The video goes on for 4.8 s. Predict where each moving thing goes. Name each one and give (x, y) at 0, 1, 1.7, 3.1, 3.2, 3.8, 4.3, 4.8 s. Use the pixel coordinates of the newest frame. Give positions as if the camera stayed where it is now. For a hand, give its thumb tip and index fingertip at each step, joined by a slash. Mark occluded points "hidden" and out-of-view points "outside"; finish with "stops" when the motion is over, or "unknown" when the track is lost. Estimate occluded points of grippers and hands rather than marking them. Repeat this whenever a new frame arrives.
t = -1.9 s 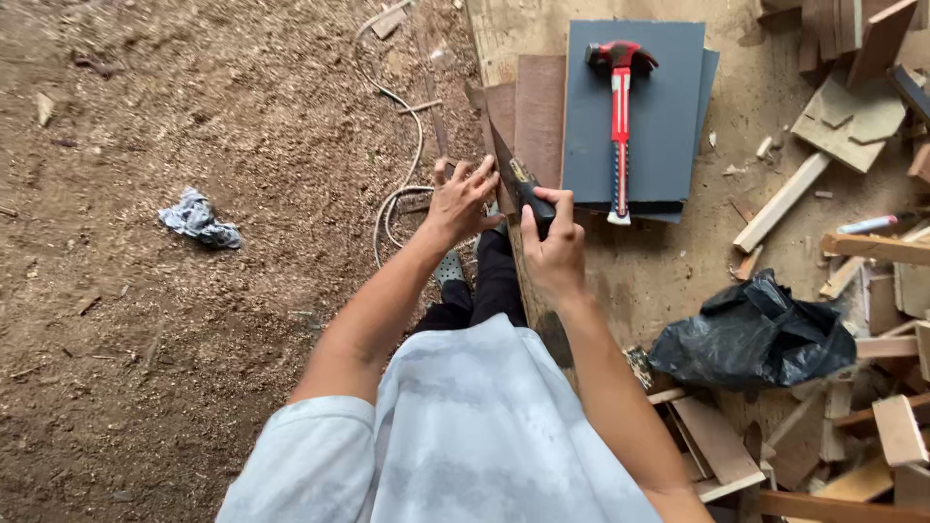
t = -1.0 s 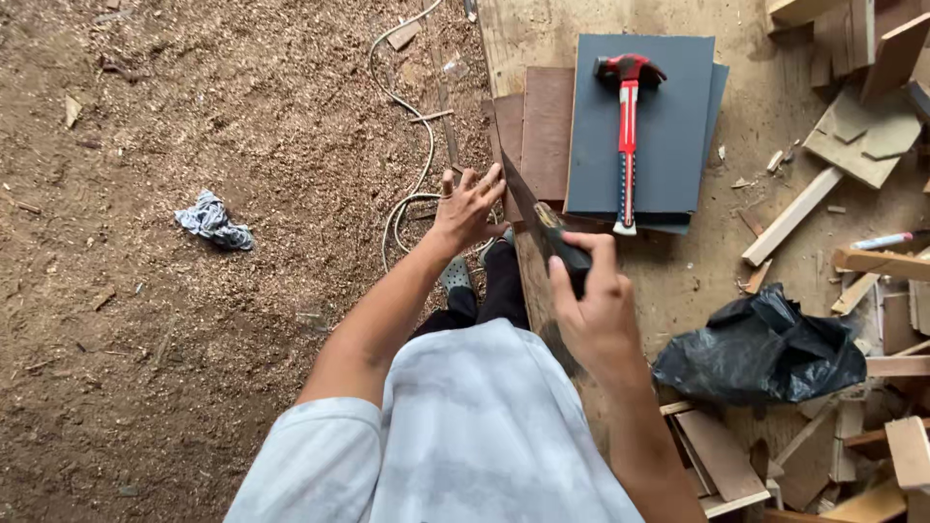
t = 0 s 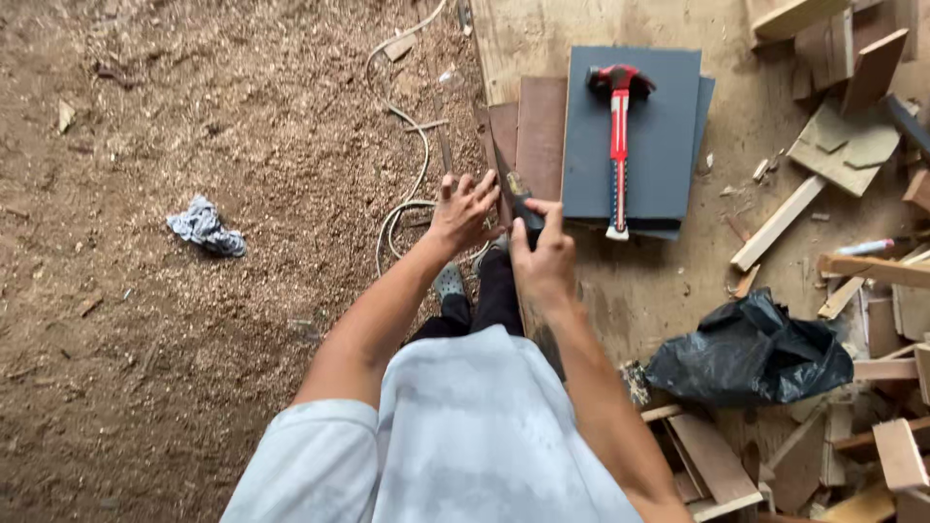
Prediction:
hand saw with black handle: (511, 186) (526, 205) (510, 185) (522, 200) (528, 232) (524, 231) (519, 194) (510, 185)
right hand: (514, 213)/(531, 193) (541, 229)/(557, 212) (514, 216)/(529, 199) (530, 235)/(547, 215) (550, 283)/(566, 262) (539, 278)/(556, 256) (533, 235)/(550, 218) (509, 211)/(522, 193)

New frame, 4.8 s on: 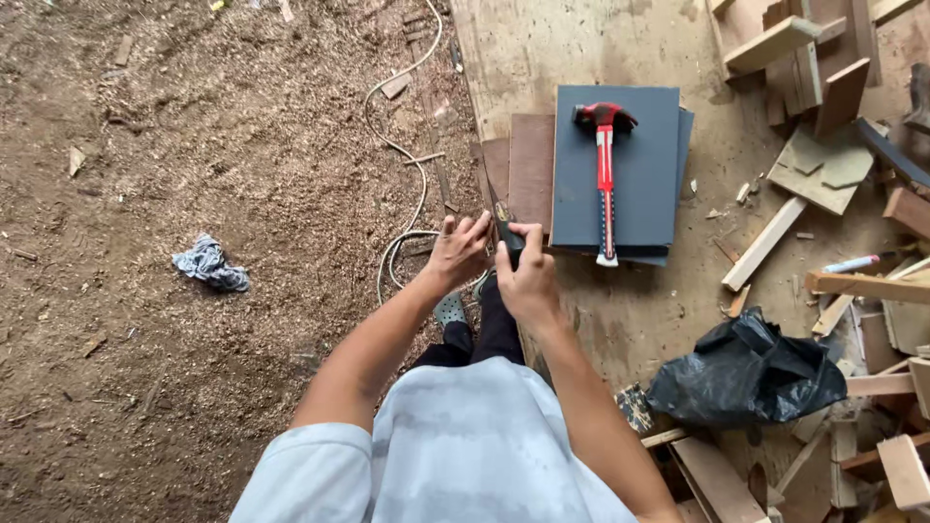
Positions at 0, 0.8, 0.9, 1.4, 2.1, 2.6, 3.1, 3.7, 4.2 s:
hand saw with black handle: (500, 215) (519, 241) (531, 273) (523, 237) (526, 262) (519, 231) (511, 220) (510, 221) (526, 259)
right hand: (499, 239)/(511, 222) (533, 285)/(546, 265) (550, 325)/(565, 301) (533, 275)/(547, 256) (543, 320)/(559, 299) (531, 273)/(545, 257) (512, 244)/(526, 229) (515, 244)/(532, 228) (539, 295)/(558, 275)

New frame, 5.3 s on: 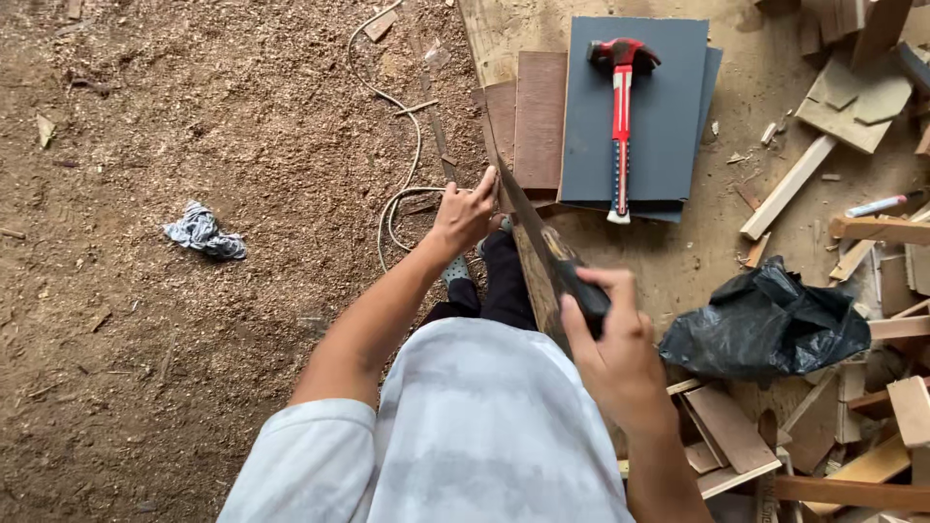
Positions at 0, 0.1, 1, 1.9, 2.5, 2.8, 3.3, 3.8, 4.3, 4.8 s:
hand saw with black handle: (543, 243) (546, 240) (510, 192) (510, 184) (508, 185) (527, 224) (527, 234) (523, 226) (513, 200) (509, 204)
left hand: (499, 219)/(492, 181) (499, 217)/(492, 182) (495, 218)/(493, 182) (500, 216)/(494, 191) (497, 213)/(487, 204) (496, 212)/(488, 201) (500, 212)/(494, 192) stops
right hand: (570, 303)/(587, 277) (572, 293)/(590, 269) (513, 227)/(539, 202) (517, 212)/(532, 182) (517, 222)/(535, 187) (558, 277)/(577, 238) (553, 280)/(570, 241) (540, 281)/(558, 248) (525, 259)/(540, 230) (517, 246)/(532, 214)

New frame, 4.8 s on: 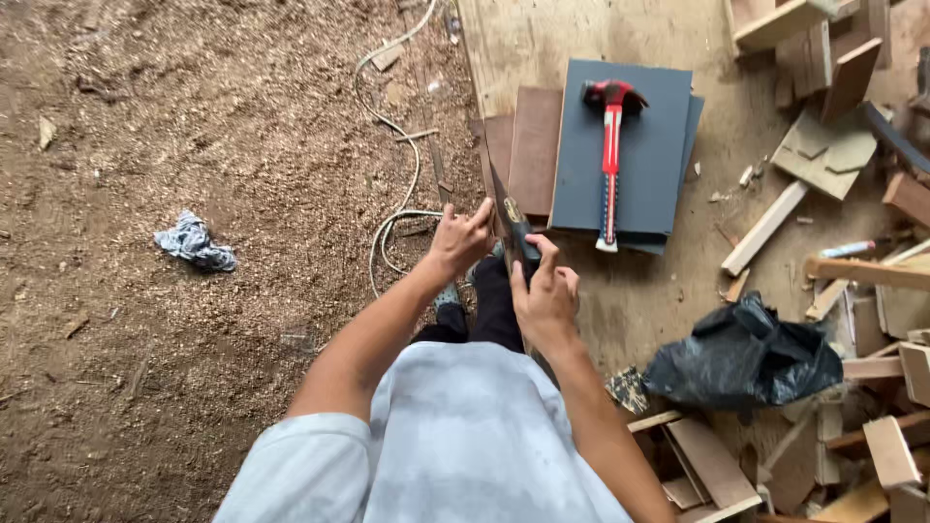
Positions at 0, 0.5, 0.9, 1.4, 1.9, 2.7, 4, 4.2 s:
hand saw with black handle: (509, 215) (501, 196) (530, 236) (528, 225) (505, 192) (534, 241) (531, 246) (510, 207)
right hand: (515, 255)/(530, 224) (504, 241)/(522, 209) (563, 275)/(580, 237) (565, 267)/(581, 232) (529, 227)/(547, 192) (576, 278)/(593, 240) (559, 287)/(577, 251) (513, 225)/(531, 190)

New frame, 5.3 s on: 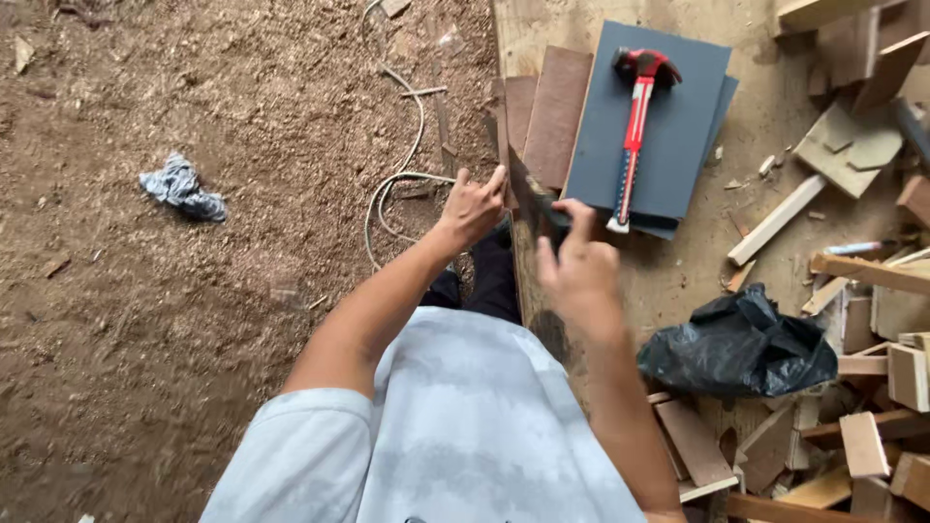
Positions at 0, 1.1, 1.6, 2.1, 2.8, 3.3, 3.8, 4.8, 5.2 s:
hand saw with black handle: (530, 192) (561, 247) (562, 272) (542, 212) (543, 227) (529, 183) (522, 179) (542, 208) (553, 237)
right hand: (542, 242)/(565, 209) (578, 292)/(600, 254) (590, 313)/(613, 267) (562, 265)/(581, 233) (561, 282)/(580, 234) (550, 231)/(569, 200) (529, 205)/(550, 170) (555, 236)/(578, 203) (579, 286)/(598, 247)

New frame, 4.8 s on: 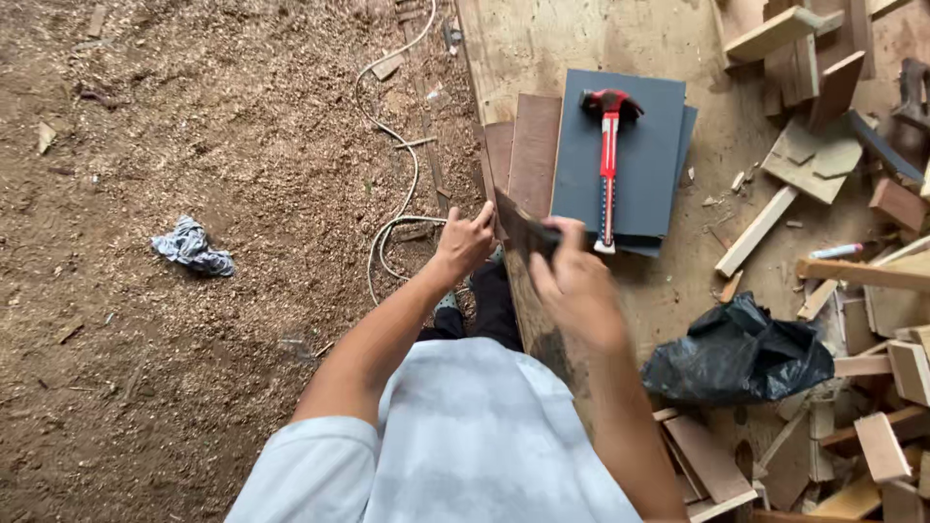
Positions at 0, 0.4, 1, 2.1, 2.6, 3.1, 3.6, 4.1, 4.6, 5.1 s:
hand saw with black handle: (520, 228) (531, 252) (518, 243) (506, 202) (503, 204) (521, 227) (559, 224) (554, 223) (524, 202) (509, 205)
right hand: (535, 252)/(554, 221) (561, 297)/(574, 259) (535, 268)/(552, 231) (514, 227)/(550, 176) (509, 235)/(535, 175) (538, 249)/(567, 185) (573, 272)/(603, 208) (564, 269)/(593, 200) (542, 232)/(573, 169) (515, 222)/(542, 157)

